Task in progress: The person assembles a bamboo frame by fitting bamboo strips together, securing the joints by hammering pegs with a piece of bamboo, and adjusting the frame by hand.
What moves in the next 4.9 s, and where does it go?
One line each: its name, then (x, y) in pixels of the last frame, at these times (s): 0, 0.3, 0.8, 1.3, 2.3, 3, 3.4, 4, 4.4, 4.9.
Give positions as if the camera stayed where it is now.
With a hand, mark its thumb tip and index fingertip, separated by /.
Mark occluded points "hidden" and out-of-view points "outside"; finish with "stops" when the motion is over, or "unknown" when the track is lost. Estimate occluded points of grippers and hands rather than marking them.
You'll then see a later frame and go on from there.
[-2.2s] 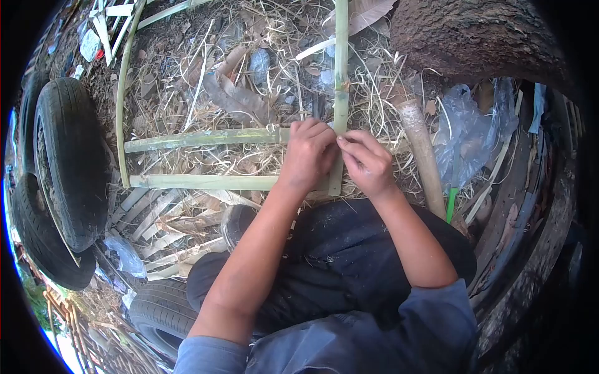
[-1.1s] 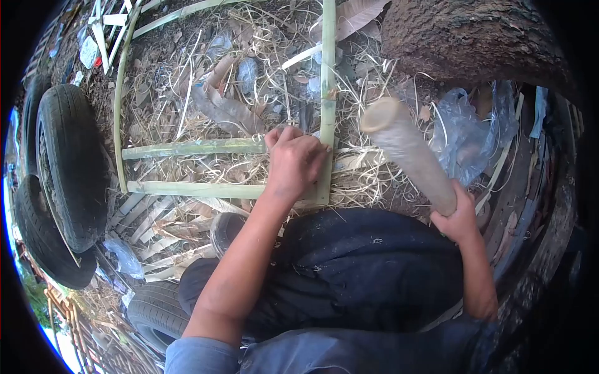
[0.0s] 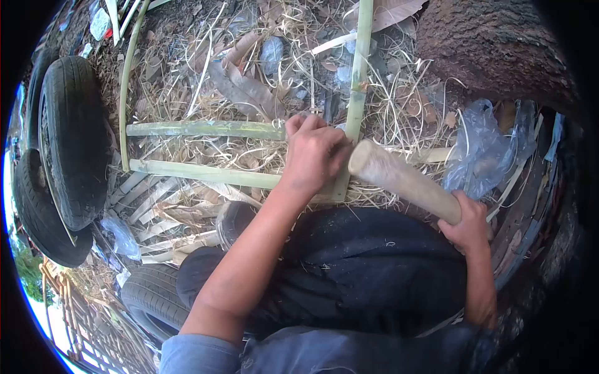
thick bamboo tube mallet: (408, 181) (417, 193) (401, 178) (413, 188) (422, 178) (419, 178) (413, 170) (434, 178) (440, 177) (414, 183)
left hand: (347, 148)/(340, 148) (346, 148)/(338, 148) (345, 150)/(338, 147) (346, 147)/(338, 147) (345, 150)/(341, 143) (344, 152)/(342, 139) (349, 155)/(347, 125) stops

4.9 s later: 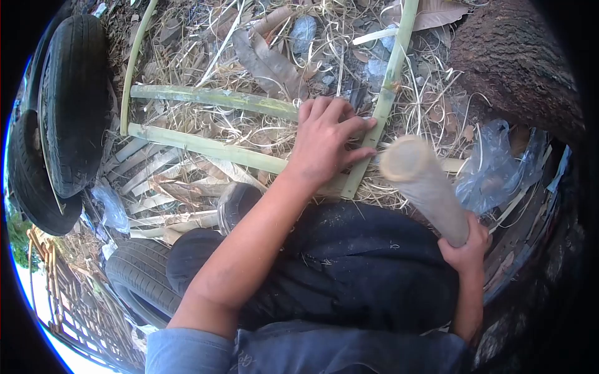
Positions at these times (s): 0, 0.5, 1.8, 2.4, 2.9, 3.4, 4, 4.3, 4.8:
thick bamboo tube mallet: (428, 189) (423, 178) (419, 180) (468, 207) (492, 205) (429, 178) (410, 206) (409, 198) (417, 196)
green bamboo strip frame: (261, 73) (260, 73) (255, 68) (252, 66) (250, 63) (259, 57) (261, 62) stops
right hand: (447, 236)/(460, 216) (444, 228)/(456, 208) (442, 233)/(453, 213) (444, 240)/(457, 217) (453, 235)/(468, 217) (444, 232)/(456, 211) (440, 235)/(454, 214) (441, 228)/(454, 208) (448, 221)/(461, 208)

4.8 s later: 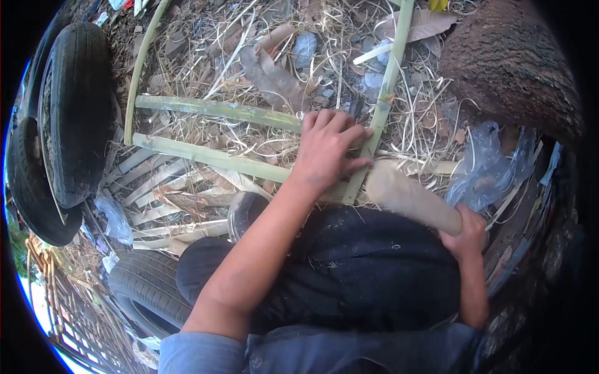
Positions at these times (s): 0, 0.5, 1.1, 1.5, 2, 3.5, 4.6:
thick bamboo tube mallet: (414, 198) (411, 212) (420, 232) (420, 216) (408, 185) (412, 261) (438, 206)
left hand: (368, 159)/(368, 130) (365, 162)/(367, 133) (367, 162)/(367, 133) (362, 161)/(364, 136) (368, 156)/(373, 126) (357, 166)/(379, 125) (357, 169)/(376, 125)

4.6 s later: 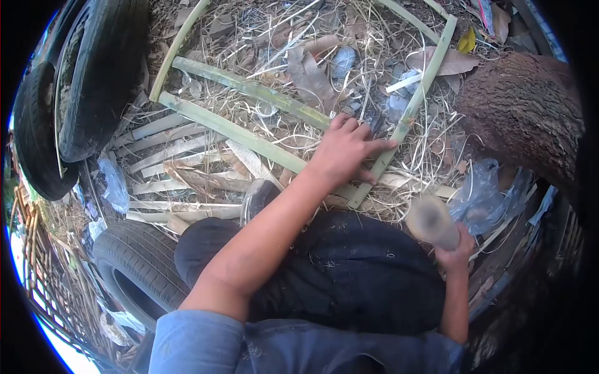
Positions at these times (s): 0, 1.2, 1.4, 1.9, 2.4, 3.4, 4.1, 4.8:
thick bamboo tube mallet: (434, 224) (412, 214) (414, 227) (418, 206) (433, 239) (411, 204) (429, 206) (420, 198)
green bamboo strip frame: (303, 77) (308, 83) (307, 83) (307, 83) (307, 85) (308, 88) (302, 87) (299, 98)
left hand: (369, 179)/(394, 142) (365, 182)/(400, 133) (365, 182)/(399, 134) (365, 184)/(399, 134) (365, 180)/(399, 134) (364, 179)/(398, 133) (367, 178)/(398, 130) (366, 182)/(398, 135)

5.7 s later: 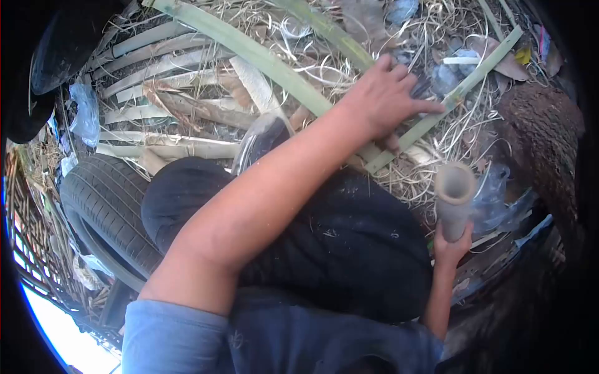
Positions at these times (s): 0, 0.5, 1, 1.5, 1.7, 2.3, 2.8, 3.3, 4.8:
thick bamboo tube mallet: (454, 201) (489, 182) (465, 193) (461, 212) stops
green bamboo strip frame: (337, 39) (344, 36) (429, 4) outside outside outside outside outside outside
left hand: (391, 144)/(443, 109) (410, 145)/(430, 87) (441, 181)/(460, 122) (427, 211)/(462, 137) (418, 208)/(450, 146) (401, 192)/(435, 117) (388, 224)/(426, 148) (396, 226)/(435, 143) (426, 210)/(415, 139)
right hand: (439, 223)/(458, 214) (452, 221)/(471, 211) (449, 235)/(472, 223) (427, 189)/(461, 152) (421, 185)/(451, 149) (384, 162)/(413, 134) (388, 188)/(394, 147) (439, 159)/(455, 132) (447, 151)/(450, 113)

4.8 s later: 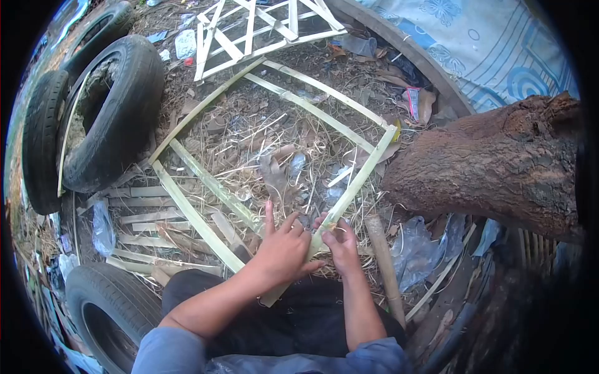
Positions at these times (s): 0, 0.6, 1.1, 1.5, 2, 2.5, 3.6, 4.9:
green bamboo strip frame: (273, 164) (273, 161) (287, 168) (270, 174) (272, 179) (290, 169) (274, 156) (259, 160)
left hand: (321, 263)/(302, 233) (316, 276)/(313, 237) (313, 289)/(305, 262) (312, 278)/(308, 238) (270, 243)/(284, 235) (270, 231)/(287, 217) (285, 247)/(292, 218) (283, 246)/(285, 214)
right hand: (322, 232)/(323, 214) (326, 235)/(331, 212) (330, 253)/(338, 221) (325, 235)/(331, 214) (327, 231)/(331, 214) (348, 230)/(346, 229) (323, 230)/(328, 232) (328, 226)/(331, 222)

